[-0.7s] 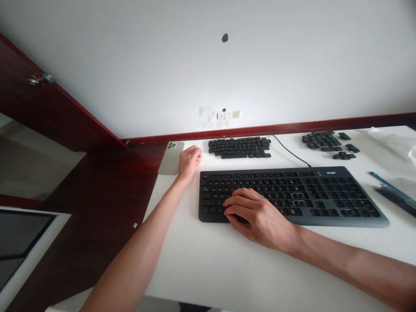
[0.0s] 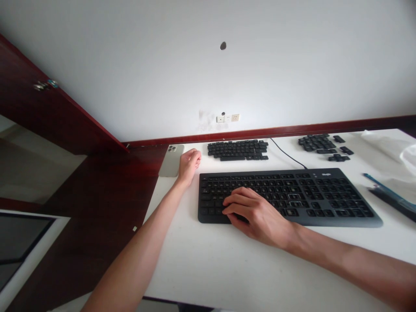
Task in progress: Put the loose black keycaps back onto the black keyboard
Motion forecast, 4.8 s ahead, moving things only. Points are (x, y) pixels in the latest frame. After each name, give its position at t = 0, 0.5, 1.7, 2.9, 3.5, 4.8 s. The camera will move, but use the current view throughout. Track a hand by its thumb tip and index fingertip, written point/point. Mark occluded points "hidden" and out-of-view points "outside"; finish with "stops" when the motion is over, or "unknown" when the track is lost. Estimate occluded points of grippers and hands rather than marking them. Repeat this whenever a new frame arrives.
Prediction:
black-handled wire keycap puller: (394, 203) (394, 203) (394, 203) (393, 192) (249, 190) (263, 198)
left hand: (201, 154)/(197, 161) (201, 155)/(198, 161) (203, 155)/(199, 161) (206, 156)/(202, 165) (214, 198)/(216, 198) (223, 212)/(232, 204)
right hand: (230, 213)/(225, 215) (231, 211)/(228, 213) (239, 201)/(231, 202) (386, 189)/(403, 194) (246, 197)/(244, 197) (257, 203)/(254, 197)

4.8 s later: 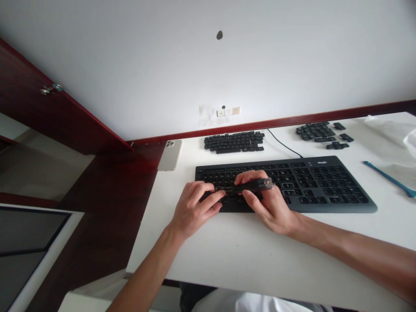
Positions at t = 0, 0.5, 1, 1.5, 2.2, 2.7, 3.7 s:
black-handled wire keycap puller: (252, 186) (253, 189) (258, 202) (254, 191) (235, 196) (241, 180) hidden
left hand: (216, 201)/(223, 194) (216, 200)/(218, 177) (216, 199)/(228, 179) (218, 201)/(212, 171) (222, 207)/(213, 171) (220, 206)/(214, 173) (169, 274)/(171, 273)
right hand: (246, 191)/(242, 185) (244, 194)/(241, 188) (242, 199)/(235, 189) (233, 199)/(227, 189) (225, 202)/(220, 199) (228, 192)/(226, 189) unknown

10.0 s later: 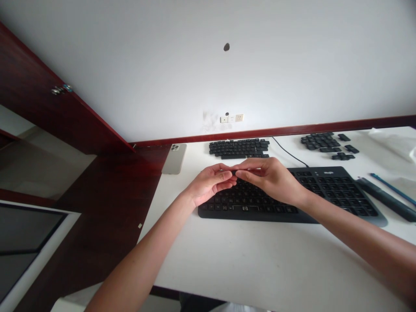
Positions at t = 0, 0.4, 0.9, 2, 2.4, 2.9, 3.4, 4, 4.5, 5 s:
small black keycap: (234, 172) (234, 177) (225, 207) (227, 210) (226, 209) stops
left hand: (232, 173)/(233, 173) (234, 179)/(228, 176) (211, 161)/(210, 164) (216, 166)/(215, 167) (217, 166)/(216, 169) (218, 167)/(216, 168) (223, 171)/(224, 170) (223, 172)/(226, 172) stops
right hand: (236, 174)/(231, 171) (238, 180)/(235, 177) (228, 207)/(220, 209) (230, 209)/(228, 216) (232, 215)/(230, 220) (231, 210)/(233, 218) (254, 159)/(245, 155) (252, 158)/(241, 158) (252, 159)/(240, 155) (247, 160)/(242, 158)

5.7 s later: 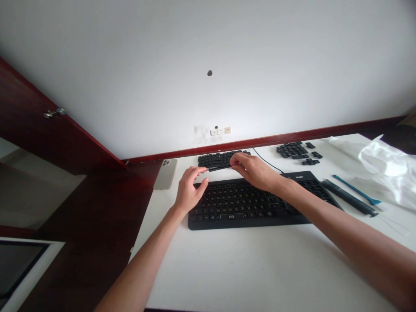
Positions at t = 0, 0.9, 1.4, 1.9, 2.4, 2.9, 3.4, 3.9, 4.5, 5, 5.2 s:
black spacebar keycap: (220, 167) (233, 197) (236, 209) (234, 212) (233, 214) stops
left hand: (207, 179)/(208, 172) (231, 202)/(233, 195) (227, 206)/(230, 204) (221, 214)/(223, 211) (221, 217)/(223, 215) (221, 218)/(225, 219) (218, 218)/(226, 210) (216, 215)/(224, 212) stops
right hand: (235, 165)/(233, 168) (250, 193)/(245, 195) (248, 213)/(241, 210) (251, 215)/(247, 214) (248, 214)/(246, 218) (249, 216)/(243, 219) (250, 216)/(241, 207) (250, 214)/(243, 214) stops

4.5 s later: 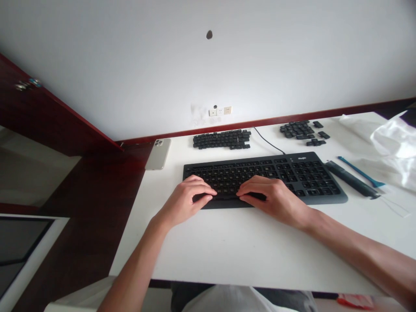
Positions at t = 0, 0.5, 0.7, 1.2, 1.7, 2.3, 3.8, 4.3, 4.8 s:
left hand: (212, 196)/(218, 195) (212, 197)/(219, 196) (211, 196)/(218, 195) (213, 200)/(214, 201) (210, 195)/(213, 196) (211, 194)/(213, 198) (212, 199)/(212, 203) (207, 190)/(211, 180) (196, 167)/(197, 161)
right hand: (243, 195)/(236, 198) (243, 196)/(238, 198) (244, 195)/(238, 196) (244, 198)/(238, 201) (246, 198)/(234, 194) (242, 194)/(236, 191) (245, 201)/(235, 204) (241, 201)/(232, 195) (238, 204)/(227, 200)

